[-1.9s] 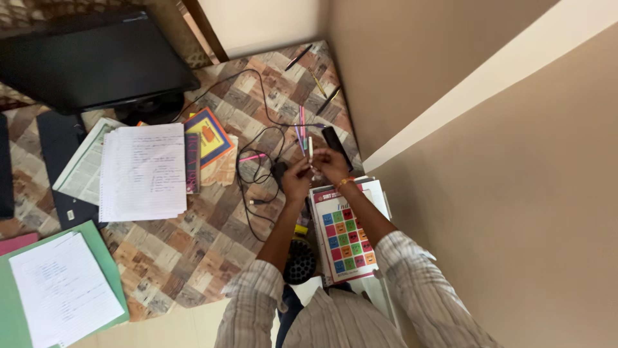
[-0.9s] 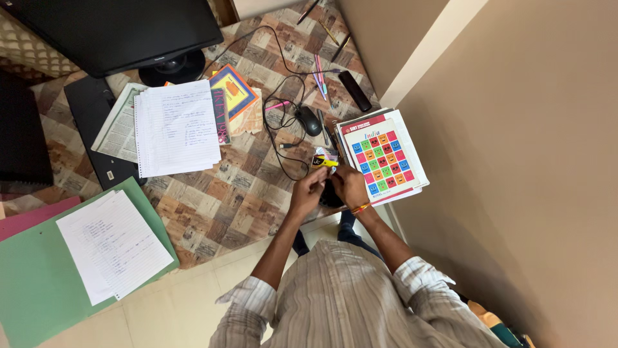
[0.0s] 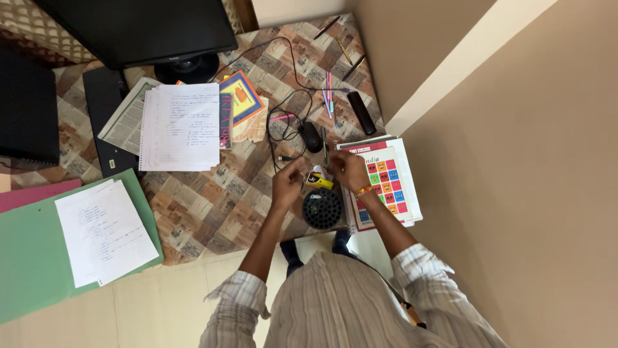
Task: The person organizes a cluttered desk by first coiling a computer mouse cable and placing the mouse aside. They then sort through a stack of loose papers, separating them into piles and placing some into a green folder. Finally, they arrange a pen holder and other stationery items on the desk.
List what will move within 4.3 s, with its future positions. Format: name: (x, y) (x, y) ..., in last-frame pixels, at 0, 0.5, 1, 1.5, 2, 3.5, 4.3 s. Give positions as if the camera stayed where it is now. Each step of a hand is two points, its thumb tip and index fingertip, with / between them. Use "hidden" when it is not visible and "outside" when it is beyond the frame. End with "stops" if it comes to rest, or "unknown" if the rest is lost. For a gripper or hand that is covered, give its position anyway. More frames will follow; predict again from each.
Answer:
blue-grey pen: (325, 102) (325, 102) (329, 115) (326, 133) (319, 192) hidden hidden
left hand: (300, 173)/(303, 158) (326, 121)/(328, 112) (328, 127)/(331, 123) (322, 152)/(321, 138) (308, 197)/(315, 183) (316, 142)/(316, 131) (323, 125)/(326, 115)
right hand: (334, 163)/(331, 154) (337, 113)/(337, 103) (330, 125)/(330, 125) (328, 144)/(327, 138) (325, 192)/(323, 185) (337, 140)/(336, 133) (327, 122)/(328, 116)

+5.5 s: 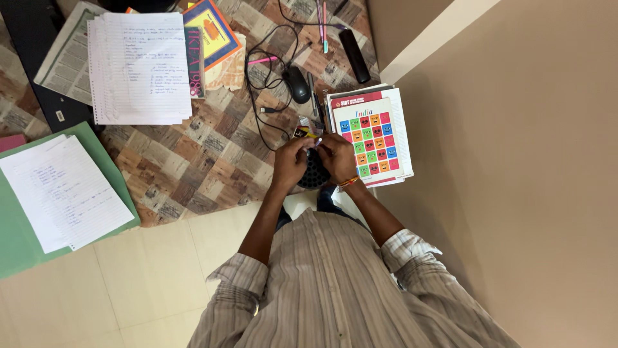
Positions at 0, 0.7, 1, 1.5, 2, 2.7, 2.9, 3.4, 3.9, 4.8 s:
black and silver pen: (313, 93) (313, 93) (313, 93) (310, 100) (306, 103) (303, 140) (302, 149) (301, 158) (305, 164) hidden
left hand: (302, 151)/(312, 139) (304, 117)/(304, 103) (305, 106)/(304, 91) (301, 104)/(301, 91) (302, 99)/(297, 88) (294, 142)/(297, 136) (293, 149)/(297, 141) (295, 157)/(297, 147) (298, 159)/(299, 149) (328, 95)/(326, 82)
right hand: (319, 148)/(318, 140) (327, 107)/(325, 95) (305, 99)/(311, 88) (299, 102)/(310, 96) (300, 97)/(307, 88) (305, 147)/(304, 136) (305, 153)/(304, 141) (305, 160)/(304, 147) (307, 166)/(306, 149) (343, 94)/(337, 81)

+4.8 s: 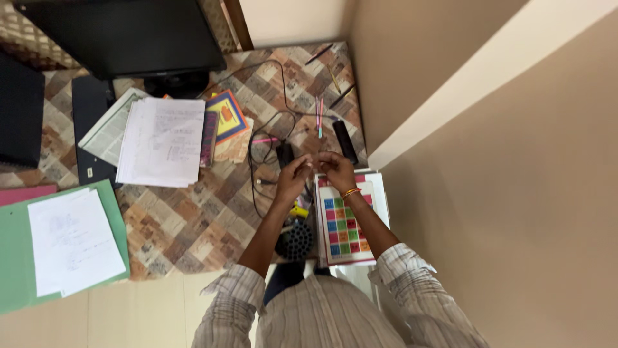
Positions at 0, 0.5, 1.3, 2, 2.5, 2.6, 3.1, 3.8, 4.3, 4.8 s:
pair of pink pens: (320, 116) (316, 114) (306, 138) (292, 205) (294, 243) (294, 243) (292, 242) (292, 240) (290, 244) hidden
left hand: (309, 167)/(308, 155) (311, 131)/(315, 118) (301, 147)/(302, 142) (291, 213)/(289, 201) (290, 249)/(289, 239) (291, 247)/(290, 238) (287, 246)/(286, 238) (288, 247)/(287, 237) (291, 247)/(286, 234) (304, 224)/(301, 215)
right hand: (324, 166)/(319, 156) (312, 130)/(317, 115) (307, 145)/(309, 140) (300, 213)/(297, 204) (299, 245)/(295, 239) (298, 244)/(296, 238) (296, 244)/(292, 234) (294, 243)/(289, 232) (297, 243)/(291, 233) (308, 221)/(306, 210)

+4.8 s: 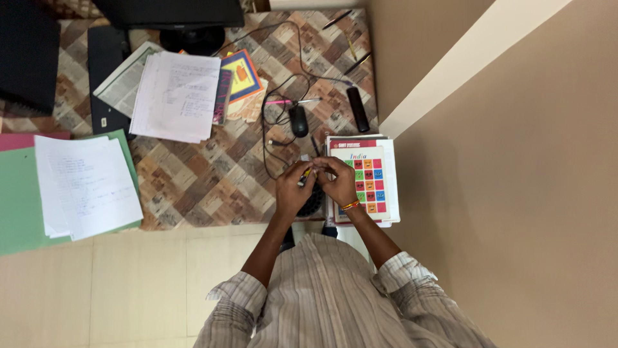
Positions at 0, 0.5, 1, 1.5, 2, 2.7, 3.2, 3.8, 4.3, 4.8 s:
thin clear pen: (309, 100) (309, 100) (315, 92) (321, 86) (315, 132) (300, 196) (299, 197) hidden hidden hidden
left hand: (314, 170)/(311, 161) (311, 122)/(310, 110) (318, 122)/(312, 102) (322, 104)/(322, 83) (309, 147)/(311, 123) (291, 213)/(296, 194) (293, 215)/(295, 195) (290, 203)/(289, 186) (281, 142)/(278, 130) (272, 120)/(274, 115)
right hand: (318, 170)/(316, 159) (322, 118)/(319, 113) (318, 111)/(313, 103) (323, 105)/(324, 91) (316, 141)/(315, 125) (304, 199)/(304, 191) (303, 202)/(301, 191) (312, 175)/(309, 168) (293, 123)/(287, 116) (276, 113)/(277, 107)

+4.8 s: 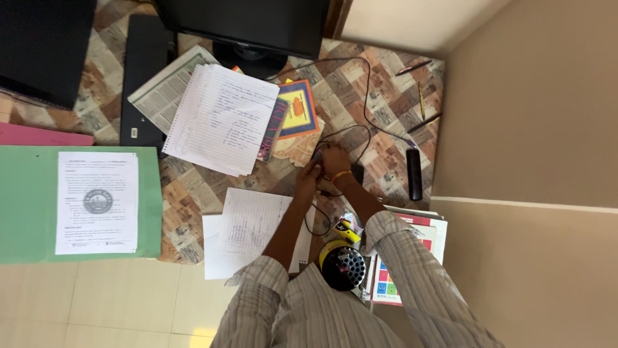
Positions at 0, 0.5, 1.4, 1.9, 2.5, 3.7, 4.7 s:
bright pink pen: (331, 163) (328, 172) (319, 184) (329, 180) (328, 213) (368, 311) hidden
black wired computer mouse: (356, 174) (356, 174) (353, 180) (356, 182) (358, 200) stops
left hand: (318, 167)/(320, 160) (323, 189)/(326, 177) (311, 211)/(309, 200) (309, 213)/(308, 201) (312, 223)/(311, 207) (352, 309)/(360, 294) (391, 191)/(399, 171)
right hand: (323, 156)/(325, 150) (332, 182)/(332, 178) (319, 202)/(319, 199) (321, 202)/(323, 197) (330, 208)/(332, 198) (367, 309)/(369, 302) (413, 185)/(416, 169)

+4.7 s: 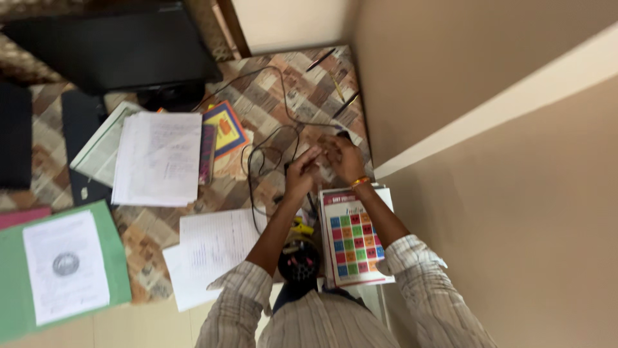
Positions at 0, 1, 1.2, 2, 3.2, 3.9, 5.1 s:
yellow pencil: (339, 90) (307, 120) (305, 170) (314, 272) (313, 273) hidden hidden
dark blue pen: (312, 205) (312, 205) (312, 205) (312, 205) (312, 205) (312, 205) (312, 247)
left hand: (316, 165)/(316, 144) (309, 135)/(312, 124) (308, 182)/(309, 163) (303, 289)/(304, 266) (305, 282)/(305, 263) (301, 226)/(300, 217) (305, 256)/(309, 236)
right hand: (330, 152)/(327, 137) (317, 133)/(314, 125) (314, 177)/(310, 165) (318, 273)/(314, 268) (315, 274)/(309, 264) (325, 220)/(321, 208) (315, 249)/(314, 239)

